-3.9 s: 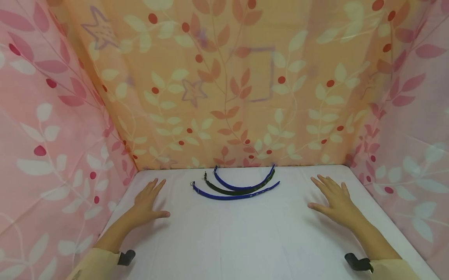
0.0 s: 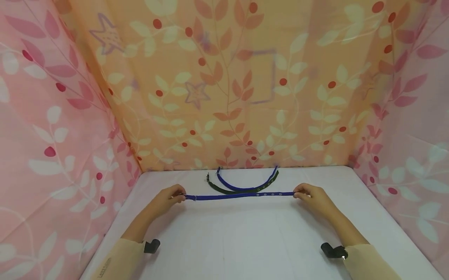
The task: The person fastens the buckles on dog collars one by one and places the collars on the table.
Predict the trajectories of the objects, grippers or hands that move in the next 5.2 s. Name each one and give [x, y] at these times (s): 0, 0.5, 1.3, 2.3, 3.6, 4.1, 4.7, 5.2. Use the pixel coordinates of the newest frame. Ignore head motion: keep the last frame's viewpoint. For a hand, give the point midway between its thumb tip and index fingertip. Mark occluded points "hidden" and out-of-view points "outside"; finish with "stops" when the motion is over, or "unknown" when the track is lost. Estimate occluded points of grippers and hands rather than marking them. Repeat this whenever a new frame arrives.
blue dog collar: [240, 196] [241, 199] [247, 224] [252, 230] [252, 243] [247, 243] [240, 230] [241, 231]
left hand: [183, 197] [175, 199] [186, 204] [206, 199] [245, 229] [239, 223] [230, 212] [240, 221]
right hand: [294, 194] [304, 192] [308, 188] [284, 191] [246, 231] stops

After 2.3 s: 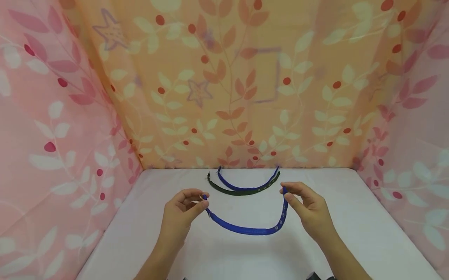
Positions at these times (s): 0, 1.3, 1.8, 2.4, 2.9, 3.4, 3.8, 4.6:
blue dog collar: [251, 231] [251, 244] [246, 245] [239, 231] [240, 232] [245, 233] [245, 234] [251, 244]
left hand: [205, 198] [244, 230] [238, 223] [229, 213] [239, 221] [240, 225] [236, 221] [252, 241]
right hand: [284, 192] [245, 232] [246, 230] [249, 229] [246, 229] [245, 229] [246, 229] [251, 224]

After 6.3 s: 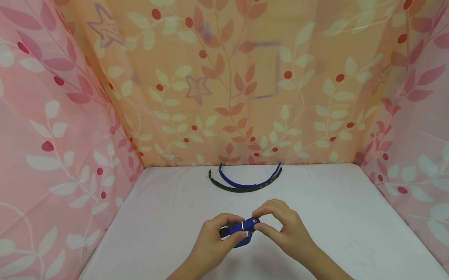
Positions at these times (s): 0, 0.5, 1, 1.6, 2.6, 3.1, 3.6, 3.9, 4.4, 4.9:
blue dog collar: [242, 231] [243, 231] [243, 232] [251, 224] [239, 224] [249, 237] [250, 237] [250, 237] [250, 235] [249, 233]
left hand: [245, 229] [243, 232] [238, 225] [231, 212] [233, 212] [247, 228] [246, 227] [246, 227] [242, 218] [245, 226]

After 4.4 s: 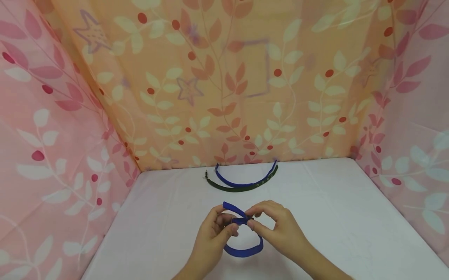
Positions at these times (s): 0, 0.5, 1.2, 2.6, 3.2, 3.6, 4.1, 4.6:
blue dog collar: [244, 234] [242, 233] [237, 237] [237, 221] [238, 215] [240, 213] [241, 213] [240, 209]
left hand: [236, 218] [239, 225] [238, 227] [222, 216] [215, 212] [222, 208] [225, 212] [223, 207]
right hand: [245, 221] [245, 222] [247, 226] [251, 223] [255, 217] [256, 215] [257, 213] [258, 204]

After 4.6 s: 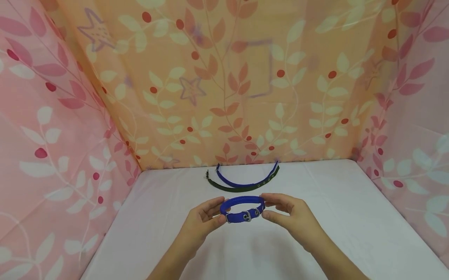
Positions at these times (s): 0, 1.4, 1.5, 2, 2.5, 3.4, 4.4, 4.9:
blue dog collar: [243, 209] [197, 206] [195, 206] [196, 214] stops
left hand: [225, 207] [183, 203] [183, 204] [183, 213] [185, 215] [189, 202] [207, 179] [208, 175]
right hand: [260, 205] [207, 204] [206, 204] [205, 213] [206, 217] [230, 212] [274, 170] [280, 168]

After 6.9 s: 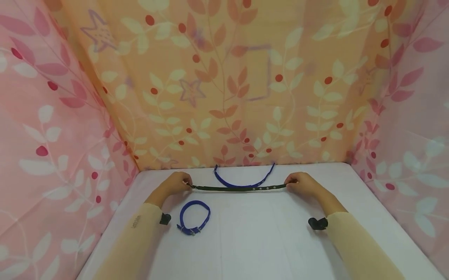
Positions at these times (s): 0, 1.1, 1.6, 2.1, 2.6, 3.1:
dark green dog collar: [239, 189] [237, 188] [239, 202] [245, 220] [255, 236] [250, 239]
left hand: [188, 188] [172, 184] [182, 178] [207, 191] [222, 202] [228, 205]
right hand: [286, 187] [298, 179] [297, 177] [287, 180] [272, 192] [254, 207]

